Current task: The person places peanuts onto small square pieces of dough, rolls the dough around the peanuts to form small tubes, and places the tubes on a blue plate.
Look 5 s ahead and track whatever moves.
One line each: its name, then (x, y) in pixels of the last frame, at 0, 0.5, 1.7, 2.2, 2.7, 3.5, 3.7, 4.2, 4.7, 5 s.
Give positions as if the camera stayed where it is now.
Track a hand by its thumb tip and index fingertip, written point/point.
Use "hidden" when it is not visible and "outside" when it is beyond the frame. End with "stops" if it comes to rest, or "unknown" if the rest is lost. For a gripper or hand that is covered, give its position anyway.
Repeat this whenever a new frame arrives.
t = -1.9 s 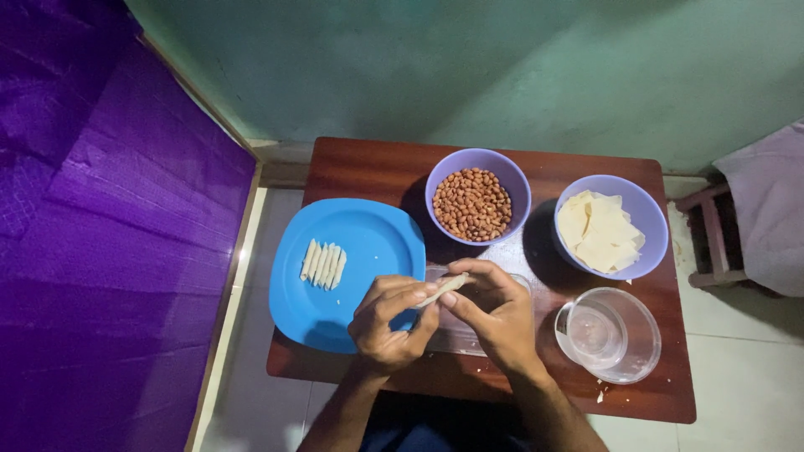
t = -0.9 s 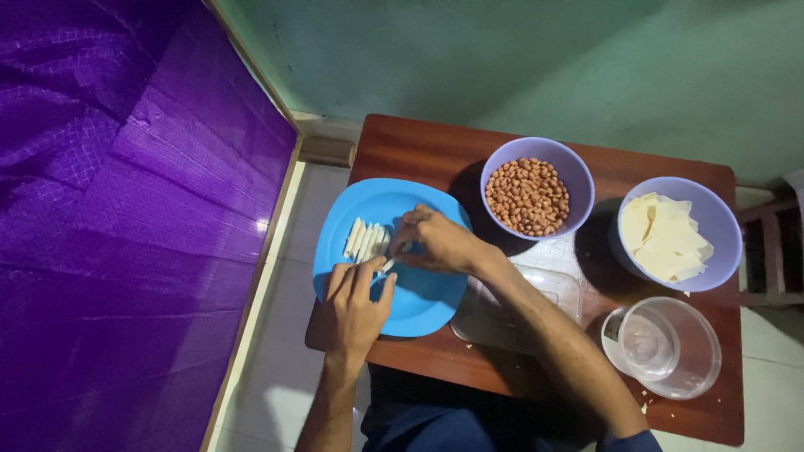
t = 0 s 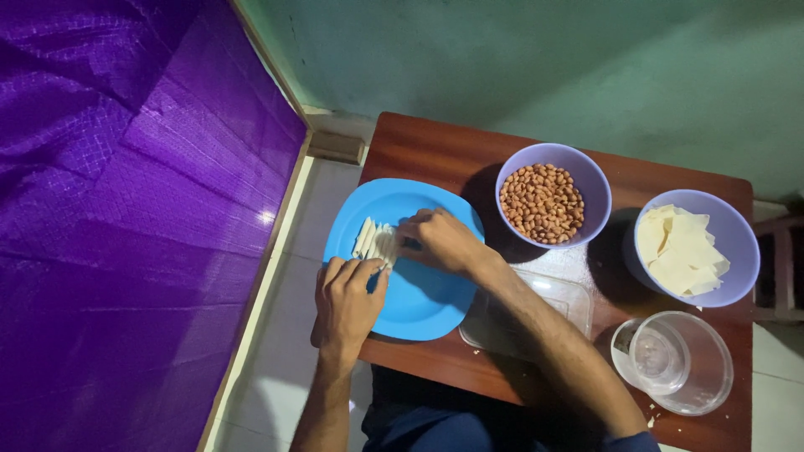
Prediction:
small square dough piece: hidden hidden hidden hidden hidden hidden hidden (776, 246) outside outside
left hand: (383, 271)/(381, 265) (395, 271)/(387, 269) (391, 256)/(388, 252) (395, 246)/(373, 276) (545, 288)/(508, 289) (649, 227)/(670, 210) (645, 229)/(661, 215) (642, 244)/(663, 233) (641, 249)/(651, 252) (653, 244)/(662, 238)
right hand: (398, 254)/(401, 244) (401, 253)/(404, 242) (417, 223)/(416, 226) (488, 312)/(479, 292) (710, 361)/(701, 349) (681, 290)/(684, 248) (682, 281)/(675, 252) (780, 253)/(786, 243) outside outside

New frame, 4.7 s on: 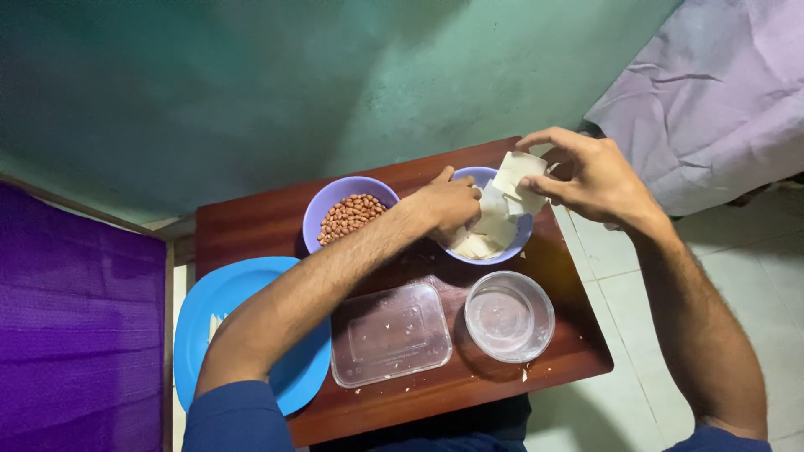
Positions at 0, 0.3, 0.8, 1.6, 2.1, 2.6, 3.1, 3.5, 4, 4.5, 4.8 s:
pale dough wrapper: hidden hidden hidden hidden hidden hidden (495, 185) (499, 190) (501, 185) (476, 214) (445, 258)
thin dough piece: hidden (492, 207) (463, 194) (457, 186) (457, 187) (457, 171) (450, 164) hidden hidden hidden hidden
left hand: (457, 230)/(467, 228) (456, 224)/(460, 216) (453, 200)/(454, 185) (444, 192)/(446, 178) (446, 194)/(449, 180) (445, 183)/(445, 167) (448, 173)/(446, 160) (486, 207)/(480, 177) (484, 216)/(484, 167) (464, 226)/(464, 206) (435, 276)/(444, 238)
right hand: (523, 184)/(517, 143) (529, 183)/(524, 141) (496, 233)/(478, 214) (486, 241)/(469, 215) (454, 218)/(465, 209) (468, 204)/(473, 202) (514, 176)/(513, 183) (510, 180)/(515, 189) (508, 188)/(509, 185) (488, 221)/(488, 203) (459, 266)/(453, 251)

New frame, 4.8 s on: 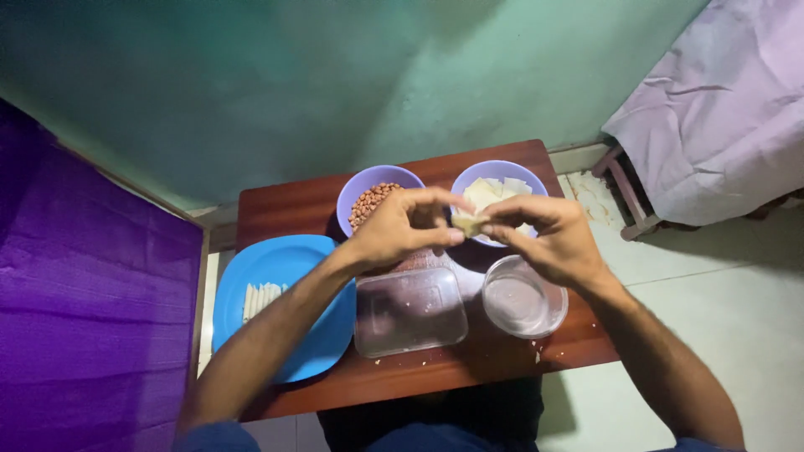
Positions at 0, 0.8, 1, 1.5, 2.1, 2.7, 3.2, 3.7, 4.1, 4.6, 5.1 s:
pale dough wrapper: (470, 223) (420, 303) (413, 320) (409, 336) (409, 313) (410, 309) stops
pinch of peanuts: hidden hidden hidden hidden hidden hidden (387, 199) (393, 213) (420, 310) (419, 320) (418, 322)
left hand: (460, 240)/(469, 207) (410, 328)/(415, 331) (403, 342)/(407, 339) (398, 341)/(404, 345) (432, 359)/(412, 327) (425, 344)/(412, 325) (419, 334)/(412, 323) (412, 325)/(409, 330) (396, 333)/(412, 321) (414, 325)/(411, 324) (414, 328)/(412, 324)
right hand: (482, 231)/(478, 216) (431, 310)/(431, 268) (426, 303)/(423, 289) (420, 325)/(408, 315) (432, 304)/(427, 297) (392, 213)/(383, 210) (394, 196)/(403, 208) (397, 219)/(391, 212) (434, 323)/(421, 311) (429, 319)/(420, 315) (430, 331)/(420, 319)

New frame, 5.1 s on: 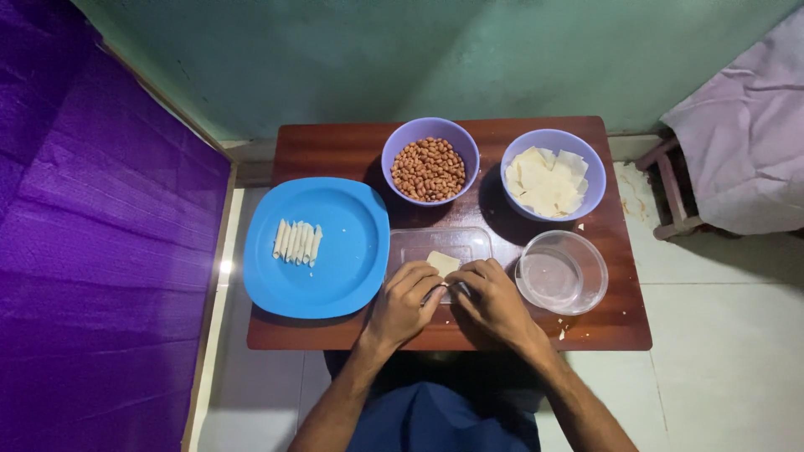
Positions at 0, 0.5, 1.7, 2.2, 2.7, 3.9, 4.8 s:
left hand: (444, 287)/(442, 283) (446, 285)/(442, 286) (443, 276)/(440, 279) (441, 277)/(441, 279) (443, 278)/(438, 278) (441, 274)/(440, 275) (440, 271)/(437, 273)
right hand: (457, 293)/(449, 280) (451, 293)/(445, 282) (458, 281)/(450, 277) (449, 282)/(443, 275) (451, 280)/(447, 276) (447, 285)/(440, 271) (450, 275)/(441, 267)

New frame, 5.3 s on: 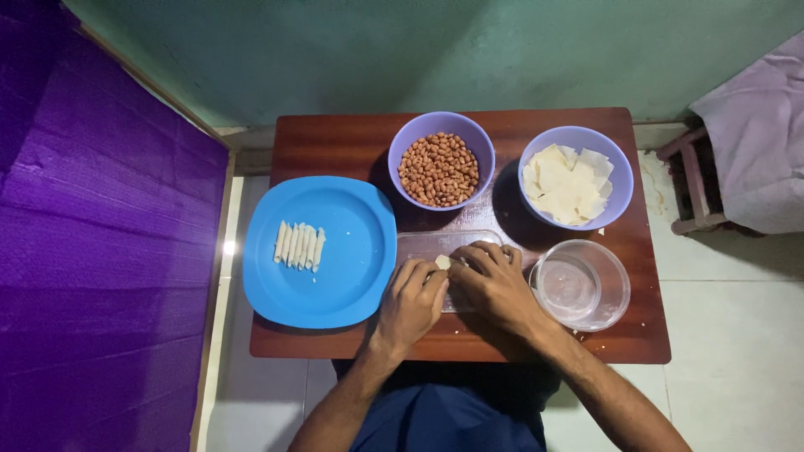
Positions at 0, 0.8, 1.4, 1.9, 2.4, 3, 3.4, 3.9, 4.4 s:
left hand: (447, 279)/(444, 276) (439, 278)/(437, 276) (438, 275)/(433, 272) (437, 270)/(430, 267) (434, 270)/(427, 266) (432, 279)/(431, 274) (441, 287)/(452, 293) (442, 276)/(453, 269) (443, 270)/(456, 267)
right hand: (457, 282)/(447, 271) (451, 278)/(441, 268) (447, 276)/(439, 267) (451, 271)/(445, 265) (448, 267)/(442, 260) (442, 260)/(447, 249) (450, 282)/(453, 266) (462, 295)/(466, 270) (530, 305)/(558, 297)

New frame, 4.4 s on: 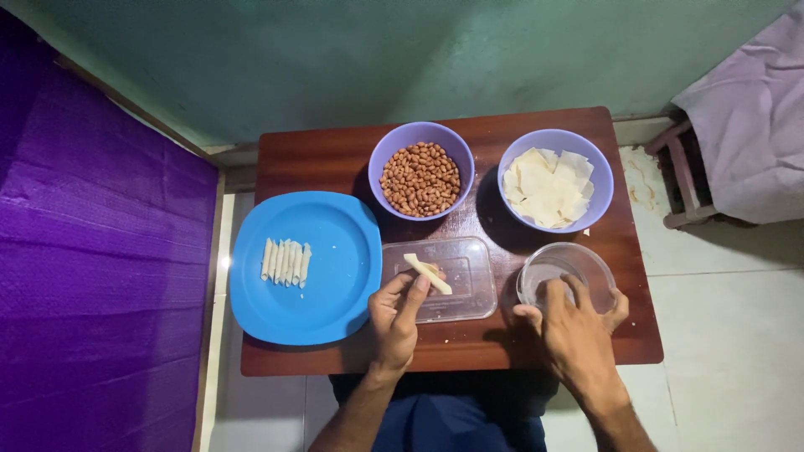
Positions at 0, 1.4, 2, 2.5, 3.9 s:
pale dough wrapper: (427, 274) (432, 277) (432, 285) (418, 288) (424, 282)
left hand: (426, 279)/(439, 275) (432, 287)/(444, 287) (430, 287)/(439, 291) (419, 289)/(426, 293) (423, 290)/(434, 280)
right hand: (518, 308)/(546, 298) (455, 320)/(461, 308) (461, 303)/(475, 270) (459, 310)/(470, 281) (429, 325)/(451, 296)

